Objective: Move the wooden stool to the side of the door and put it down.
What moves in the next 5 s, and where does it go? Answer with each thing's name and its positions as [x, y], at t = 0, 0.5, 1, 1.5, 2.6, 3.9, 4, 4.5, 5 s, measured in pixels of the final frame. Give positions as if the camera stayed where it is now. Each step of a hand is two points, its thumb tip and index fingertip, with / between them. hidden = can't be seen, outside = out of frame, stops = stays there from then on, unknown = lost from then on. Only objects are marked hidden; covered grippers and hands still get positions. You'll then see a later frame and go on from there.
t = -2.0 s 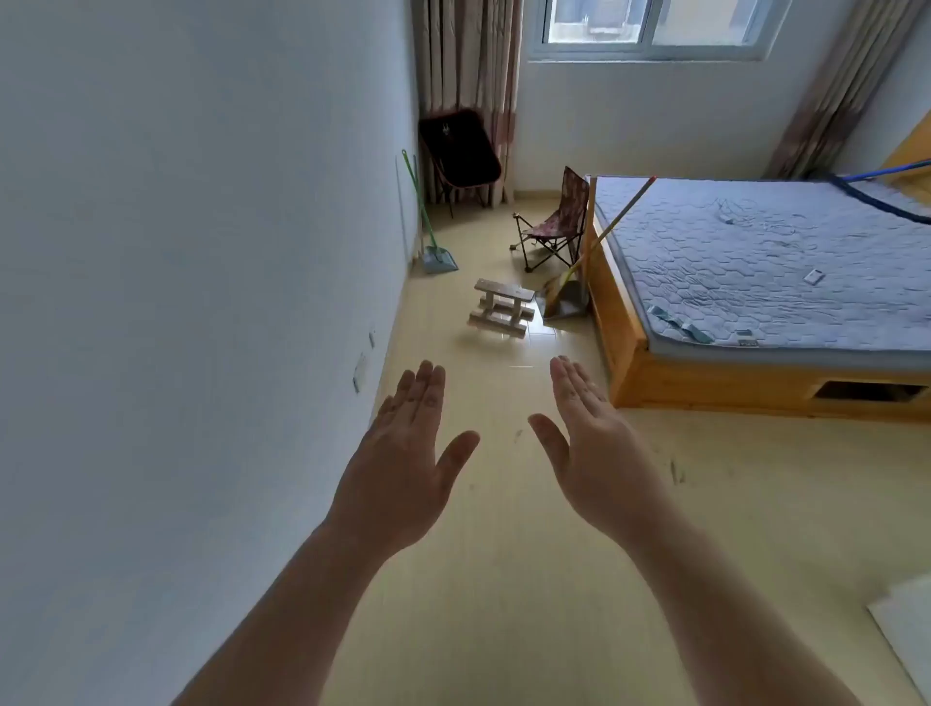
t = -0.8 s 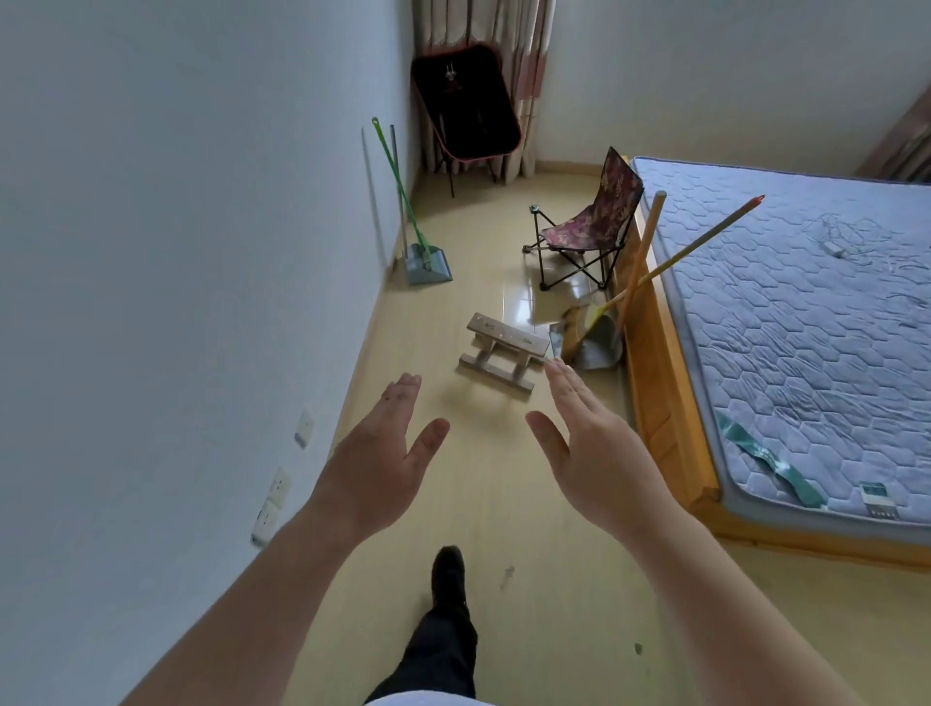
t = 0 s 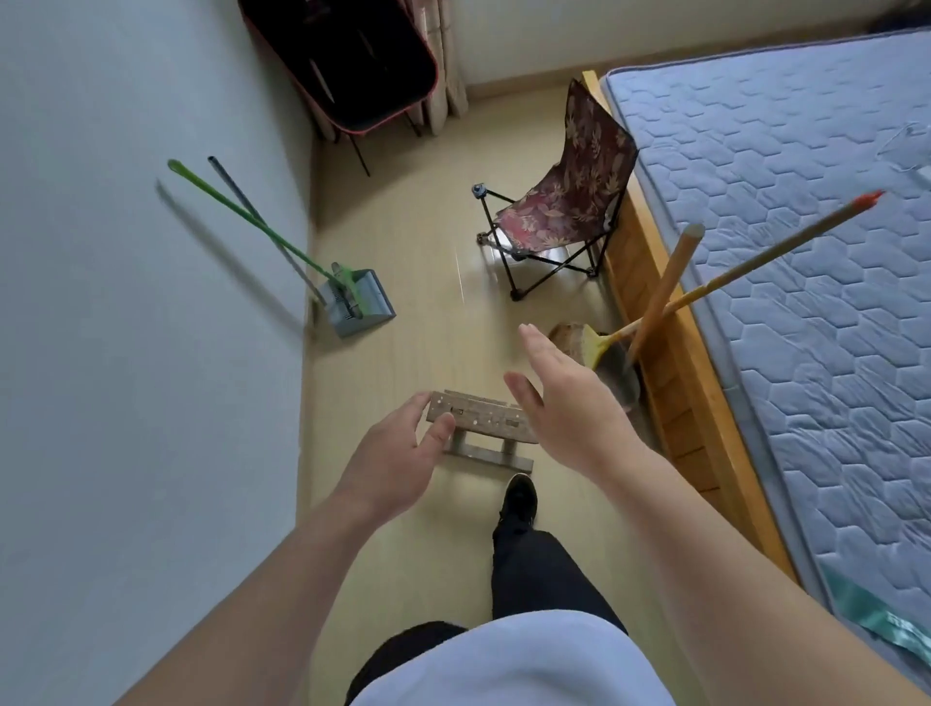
small wooden stool: [483, 424] [483, 424] [483, 424] [483, 423] [498, 337] outside outside hidden hidden
left hand: [447, 411]/[431, 381] [482, 359]/[472, 371] [480, 408]/[470, 418] [482, 415]/[485, 420] [492, 316]/[496, 324] outside outside unknown
right hand: [512, 371]/[527, 319] [513, 341]/[523, 332] [517, 415]/[533, 410] [495, 402]/[495, 407] [525, 307]/[521, 329] outside outside unknown

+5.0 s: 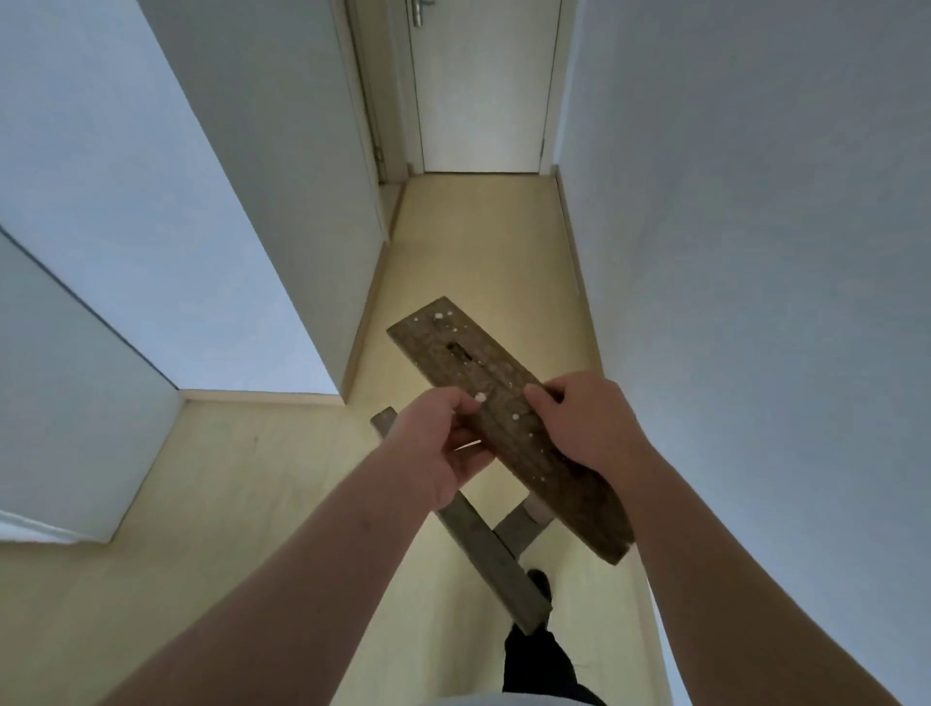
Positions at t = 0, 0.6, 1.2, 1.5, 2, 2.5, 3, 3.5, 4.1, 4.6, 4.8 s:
small wooden stool: [502, 422] [577, 213] [578, 117] [573, 87] [544, 59] [532, 35] [535, 27] [536, 66] [538, 149] [536, 172] [536, 173]
left hand: [481, 417]/[489, 414] [561, 200]/[557, 198] [569, 109]/[565, 111] [567, 74]/[563, 80] [538, 51]/[534, 55] [527, 29]/[524, 34] [530, 23]/[528, 27] [531, 63]/[529, 68] [532, 151]/[531, 150] [530, 172]/[529, 173] [530, 173]/[529, 174]
right hand: [528, 383]/[534, 404] [595, 185]/[590, 206] [589, 107]/[588, 119] [582, 81]/[583, 91] [551, 53]/[552, 63] [538, 32]/[539, 33] [540, 27]/[540, 33] [541, 65]/[542, 70] [544, 148]/[545, 154] [541, 173]/[542, 177] [539, 173]/[540, 178]

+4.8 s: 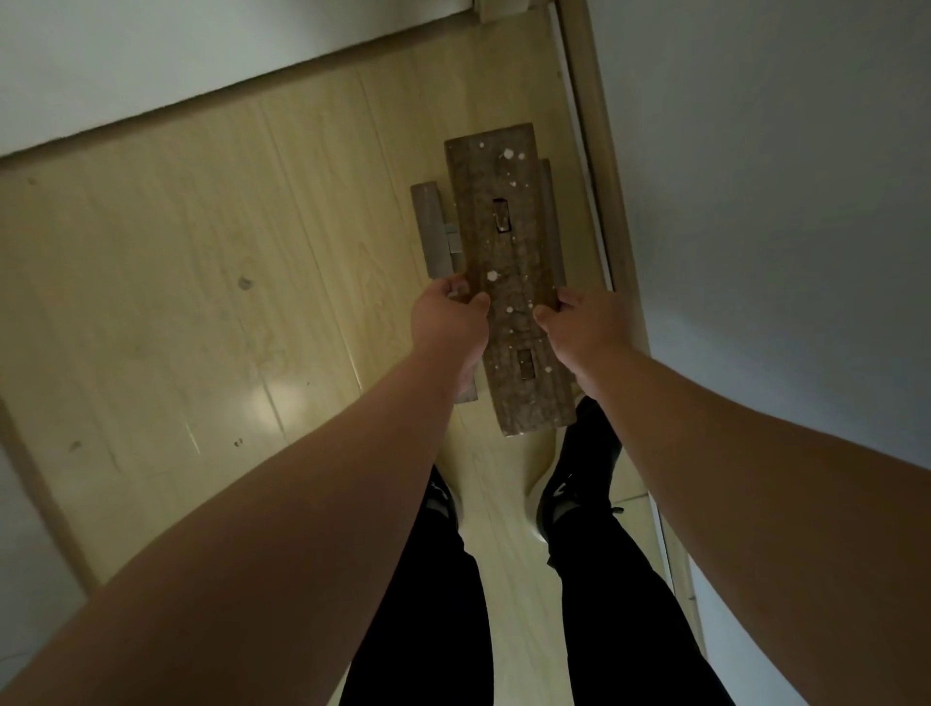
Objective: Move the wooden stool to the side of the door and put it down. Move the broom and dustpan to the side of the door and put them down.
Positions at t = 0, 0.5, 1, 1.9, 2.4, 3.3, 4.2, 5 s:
small wooden stool: [511, 285] [502, 286] [465, 226] [421, 105] [409, 88] [409, 88] [409, 88] hidden
left hand: [483, 297]/[475, 283] [492, 344]/[492, 357] [461, 286]/[460, 310] [415, 165]/[408, 205] [362, 154]/[372, 183] unknown
right hand: [534, 304]/[538, 299] [530, 371]/[530, 362] [501, 309]/[500, 297] [462, 197]/[470, 197] [482, 129]/[486, 149] unknown

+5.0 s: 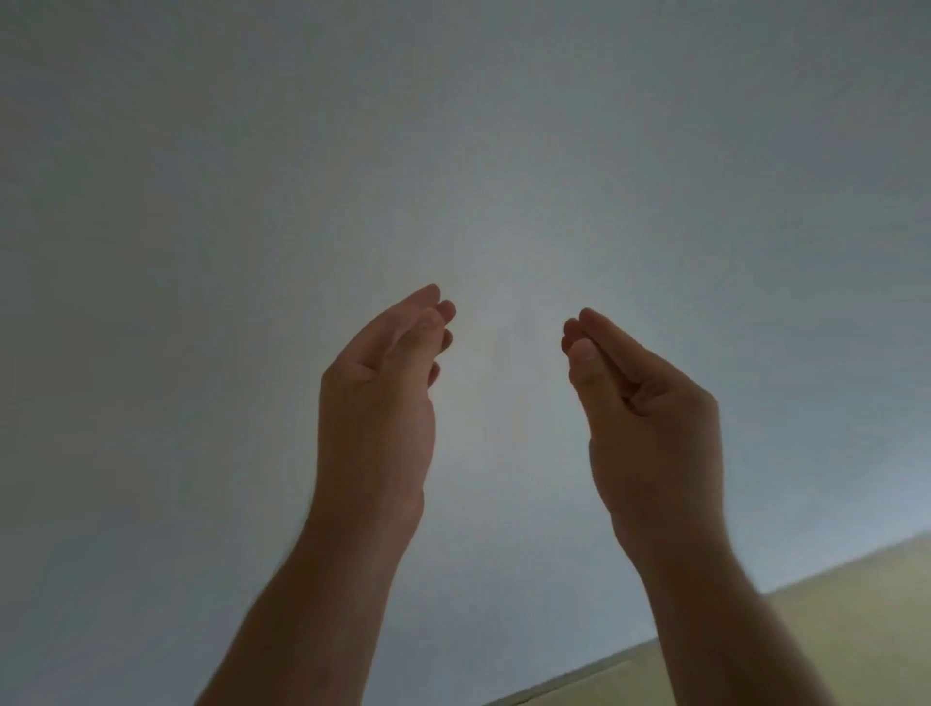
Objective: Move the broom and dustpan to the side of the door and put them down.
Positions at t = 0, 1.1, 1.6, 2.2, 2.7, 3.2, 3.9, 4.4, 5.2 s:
left hand: [427, 319]/[441, 290] outside outside outside outside outside outside outside outside
right hand: [579, 350]/[582, 316] outside outside outside outside outside outside outside outside

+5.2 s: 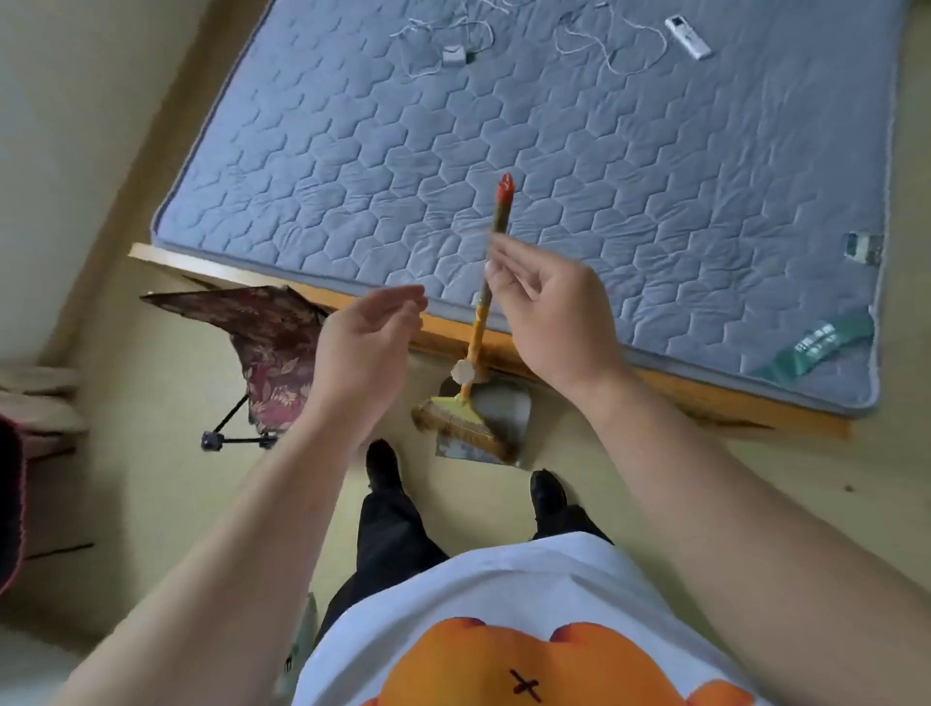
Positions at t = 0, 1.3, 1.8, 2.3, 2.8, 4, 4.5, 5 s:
yellow straw broom with red tip: [479, 328] [492, 322] [478, 362] [465, 394] [494, 430] outside outside outside
metal dustpan with wooden handle: [492, 422] [466, 411] [466, 408] [459, 427] [488, 456] [616, 684] [765, 692] outside
left hand: [409, 304]/[426, 289] [517, 226]/[498, 191] [472, 283]/[481, 270] [440, 349]/[454, 332] [502, 428]/[525, 397] unknown
right hand: [493, 265]/[497, 237] [448, 380]/[467, 367] [450, 369]/[477, 365] [447, 371]/[472, 369] [493, 435]/[504, 452] unknown

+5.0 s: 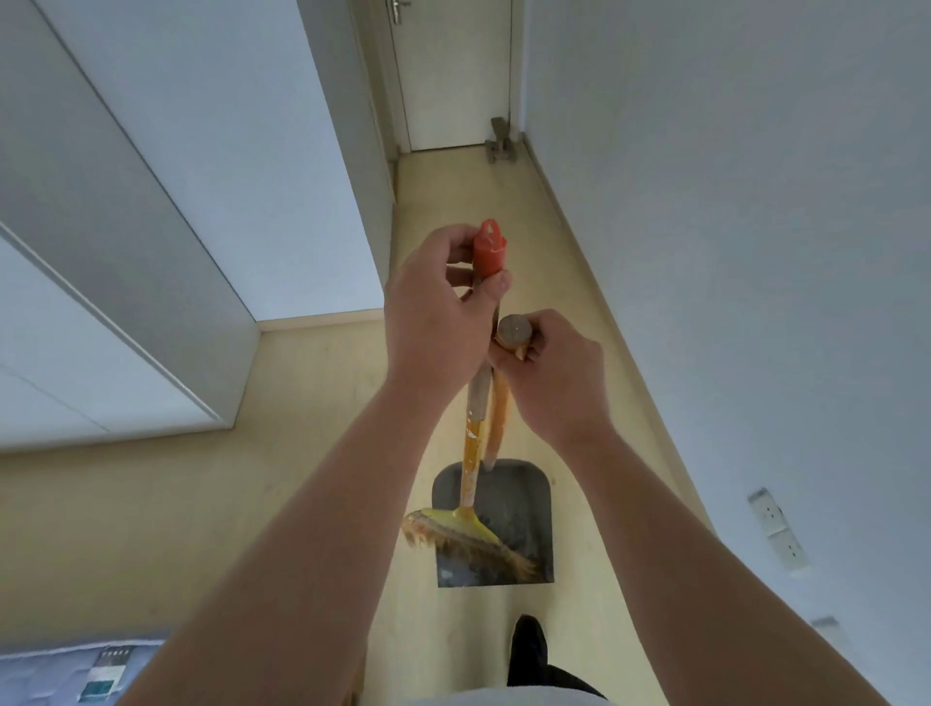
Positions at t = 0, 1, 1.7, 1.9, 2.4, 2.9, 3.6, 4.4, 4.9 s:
yellow straw broom with red tip: [474, 429] [474, 142] [492, 65] [486, 59] [471, 33] [472, 16] outside outside [515, 6]
metal dustpan with wooden handle: [502, 518] [488, 195] [503, 101] [497, 91] [477, 57] [477, 37] [465, 13] [508, 16] [510, 20]
left hand: [510, 273]/[491, 237] [491, 64]/[486, 48] [501, 13]/[499, 1] [493, 9]/outside outside outside outside outside outside
right hand: [485, 338]/[507, 337] [481, 110]/[494, 114] [494, 44]/[503, 48] [488, 37]/[495, 41] [479, 20]/[486, 17] [477, 6]/[484, 6] outside outside [525, 10]/[528, 9]

